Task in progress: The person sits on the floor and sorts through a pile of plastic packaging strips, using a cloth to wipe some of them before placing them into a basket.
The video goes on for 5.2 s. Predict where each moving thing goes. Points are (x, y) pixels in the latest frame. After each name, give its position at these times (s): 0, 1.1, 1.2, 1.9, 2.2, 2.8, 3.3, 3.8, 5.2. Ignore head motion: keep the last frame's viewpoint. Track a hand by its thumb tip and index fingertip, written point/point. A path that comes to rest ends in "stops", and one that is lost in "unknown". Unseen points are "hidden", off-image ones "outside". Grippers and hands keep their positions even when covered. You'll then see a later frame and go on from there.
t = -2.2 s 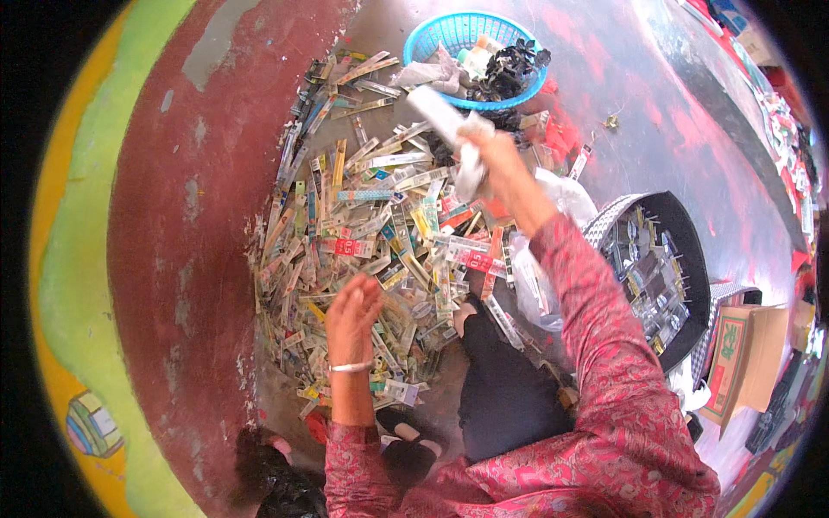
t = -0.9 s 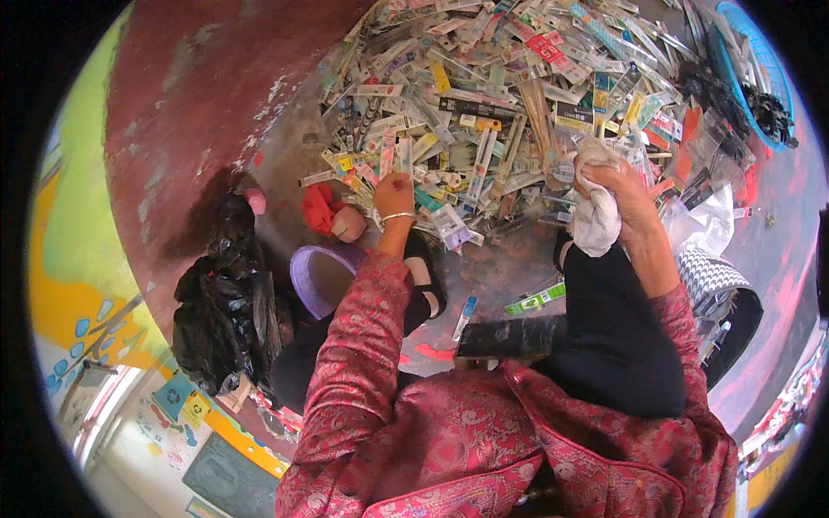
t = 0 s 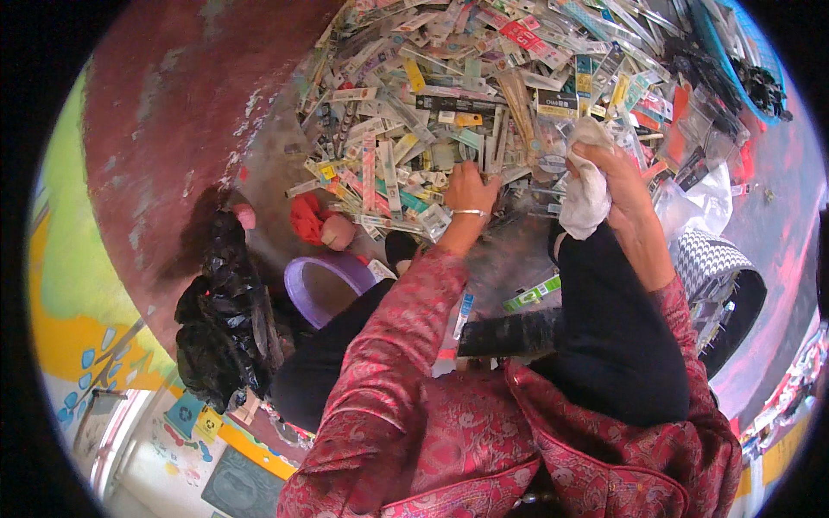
white cloth: (586, 184) (605, 182) (605, 183) (604, 181) (603, 182) (599, 184) (600, 185) (596, 183) (396, 330)
bunch of packaging strips with blue labels: (490, 155) (383, 110) (384, 109) (454, 197) (366, 122) (456, 168) (314, 126) (367, 112) (268, 240)
left hand: (486, 179)/(473, 173) (418, 114)/(372, 125) (415, 114)/(378, 124) (466, 208)/(458, 201) (392, 140)/(363, 132) (466, 183)/(452, 182) (338, 135)/(335, 126) (394, 118)/(389, 114) (304, 287)/(353, 221)
right hand: (577, 146)/(574, 144) (607, 143)/(600, 138) (606, 144)/(600, 139) (605, 141)/(600, 138) (605, 141)/(599, 140) (602, 145)/(596, 142) (603, 140)/(596, 139) (596, 142)/(589, 140) (340, 308)/(334, 281)

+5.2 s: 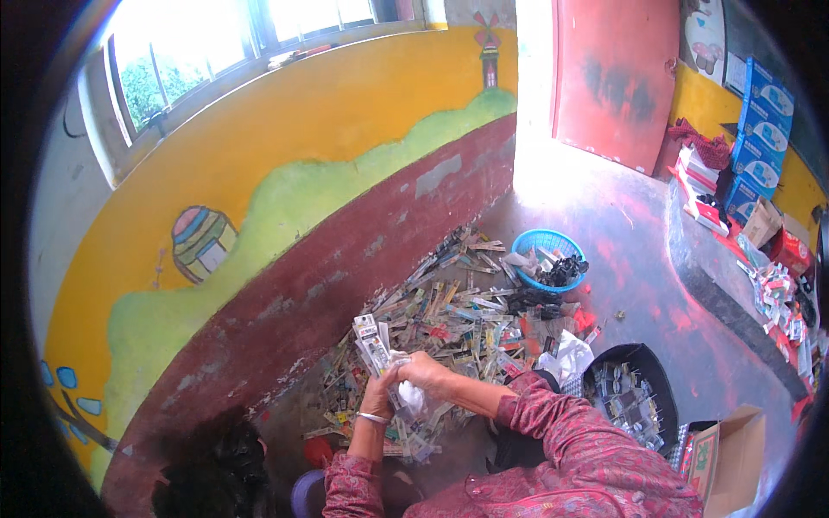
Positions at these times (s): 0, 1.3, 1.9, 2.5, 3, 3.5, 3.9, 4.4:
white cloth: (409, 394) (407, 353) (406, 397) (418, 404) (426, 396) (418, 407) (374, 373) (390, 356)
bunch of packaging strips with blue labels: (376, 352) (401, 406) (356, 392) (359, 382) (335, 378) (342, 372) (402, 410) (399, 394)
left hand: (385, 364)/(396, 357) (402, 395)/(419, 391) (341, 365)/(348, 373) (358, 377)/(364, 352) (326, 364)/(327, 353) (350, 366)/(352, 354) (410, 398)/(406, 376) (412, 395)/(417, 381)
right hand: (393, 375)/(389, 374) (382, 350)/(380, 348) (382, 399)/(389, 395) (382, 395)/(374, 393) (403, 394)/(404, 394) (400, 410)/(408, 417) (382, 381)/(360, 367) (390, 360)/(380, 344)

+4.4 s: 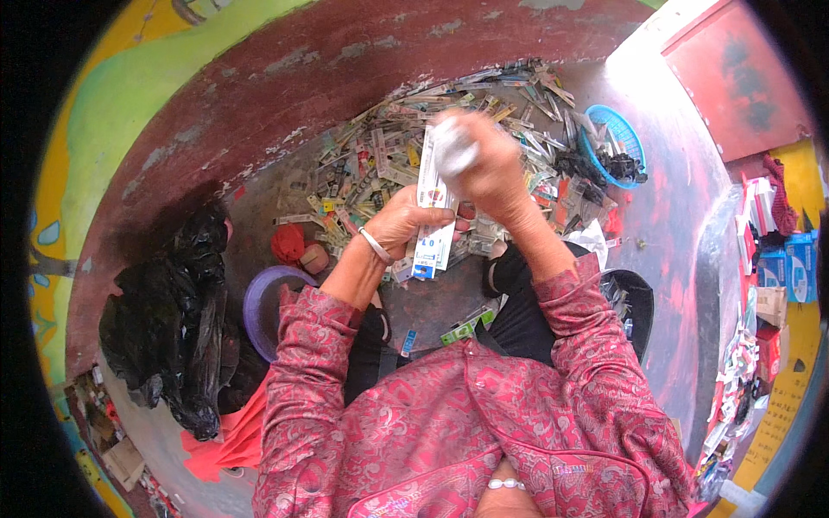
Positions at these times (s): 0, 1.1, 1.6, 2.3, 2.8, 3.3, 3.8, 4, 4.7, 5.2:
white cloth: (453, 148) (467, 171) (474, 137) (474, 174) (452, 209) (470, 209) (424, 166) (416, 199) (498, 124) (479, 201)
bunch of packaging strips with blue labels: (435, 205) (443, 191) (445, 204) (399, 169) (396, 147) (395, 160) (401, 170) (376, 169) (443, 192) (439, 188)
left hand: (457, 214)/(463, 195) (461, 207)/(466, 200) (458, 203)/(467, 191) (419, 174)/(420, 171) (403, 155)/(425, 153) (408, 156)/(422, 159) (421, 164)/(425, 161) (382, 157)/(398, 157) (452, 204)/(458, 197) (457, 195)/(458, 190)
right hand: (449, 153)/(447, 125) (443, 143)/(446, 139) (467, 130)/(467, 115) (454, 148)/(464, 157) (434, 209)/(438, 203) (440, 193)/(437, 195) (427, 160)/(428, 140) (420, 198)/(414, 179) (515, 116)/(520, 101) (445, 167)/(447, 164)

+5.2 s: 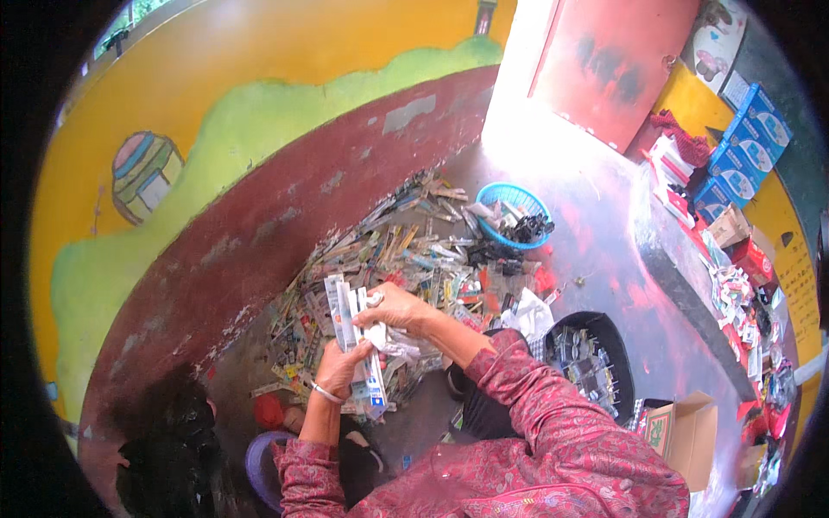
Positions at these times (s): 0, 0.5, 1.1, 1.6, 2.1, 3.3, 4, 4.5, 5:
white cloth: (392, 337) (391, 323) (371, 306) (406, 322) (398, 327) (377, 307) (368, 308) (409, 307) (403, 350)
bunch of packaging strips with blue labels: (358, 339) (360, 336) (360, 342) (349, 343) (363, 325) (318, 339) (352, 354) (347, 353) (360, 355)
left hand: (370, 341)/(374, 334) (347, 328)/(376, 332) (375, 358)/(378, 354) (368, 356)/(370, 353) (332, 337)/(359, 333) (317, 320)/(330, 322) (365, 342)/(372, 346) (357, 342)/(364, 343) (369, 343)/(375, 339)
right hand: (355, 322)/(358, 317) (361, 304)/(355, 301) (357, 293)/(365, 286) (370, 276)/(377, 293) (373, 294)/(369, 294) (373, 282)/(368, 275) (362, 304)/(359, 287) (387, 266)/(392, 270) (354, 324)/(361, 330)

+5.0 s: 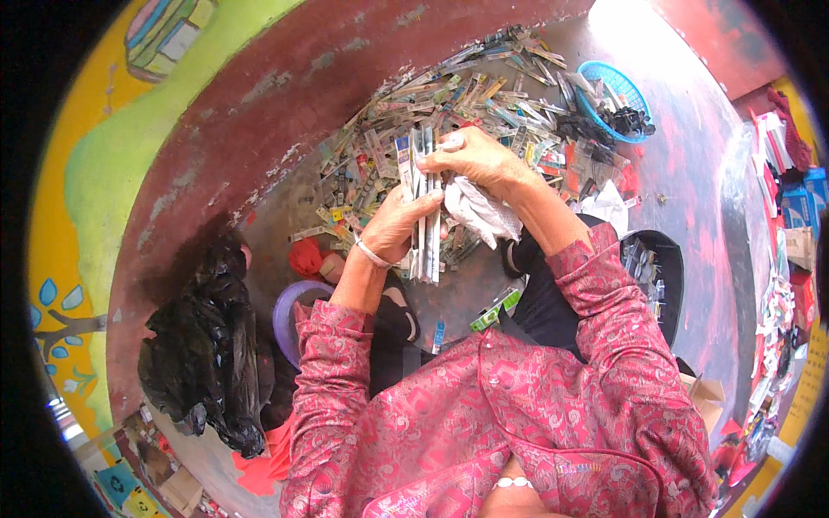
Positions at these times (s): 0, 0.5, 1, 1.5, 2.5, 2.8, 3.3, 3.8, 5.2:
white cloth: (479, 207) (475, 203) (487, 196) (494, 193) (487, 201) (487, 175) (463, 149) (425, 208) (474, 214)
bunch of packaging strips with blue labels: (422, 203) (425, 197) (422, 196) (427, 202) (423, 202) (414, 198) (434, 218) (431, 254) (384, 176)
left hand: (437, 191)/(445, 186) (439, 200)/(445, 181) (416, 183)/(439, 170) (414, 178)/(449, 174) (434, 202)/(450, 178) (433, 197)/(443, 176) (453, 224)/(464, 202) (454, 224)/(471, 214) (381, 155)/(397, 138)
right hand: (423, 163)/(430, 172) (432, 155)/(427, 155) (443, 151)/(432, 147) (440, 157)/(432, 159) (435, 162)/(429, 163) (457, 117)/(462, 122) (474, 113)/(464, 94) (419, 180)/(408, 157) (425, 173)/(435, 184)

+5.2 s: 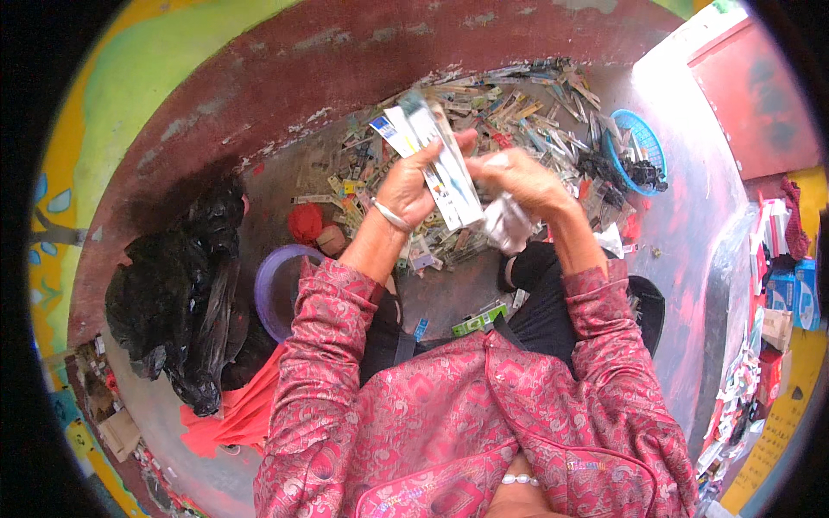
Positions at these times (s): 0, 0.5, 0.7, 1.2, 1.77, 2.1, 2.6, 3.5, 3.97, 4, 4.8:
white cloth: (506, 218) (512, 217) (516, 217) (508, 230) (460, 173) (527, 200) (507, 225) (499, 238) (501, 128) (522, 121) (439, 189)
bunch of packaging strips with blue labels: (431, 158) (450, 164) (452, 158) (448, 167) (434, 172) (407, 164) (437, 160) (436, 168) (462, 204) (464, 201) (407, 167)
left hand: (436, 137)/(453, 127) (455, 151)/(464, 142) (451, 150)/(461, 137) (440, 134)/(464, 135) (453, 141)/(464, 149) (402, 127)/(414, 135) (448, 144)/(450, 138) (455, 157)/(461, 148) (485, 215)/(490, 206) (482, 210)/(487, 202) (412, 135)/(432, 136)
right hand: (473, 166)/(476, 180) (470, 181)/(469, 186) (481, 168)/(474, 175) (466, 182)/(463, 193) (455, 165)/(460, 154) (513, 166)/(516, 166) (470, 198)/(475, 202) (466, 189)/(468, 208) (507, 131)/(508, 111) (526, 122)/(529, 105) (465, 209)/(451, 195)

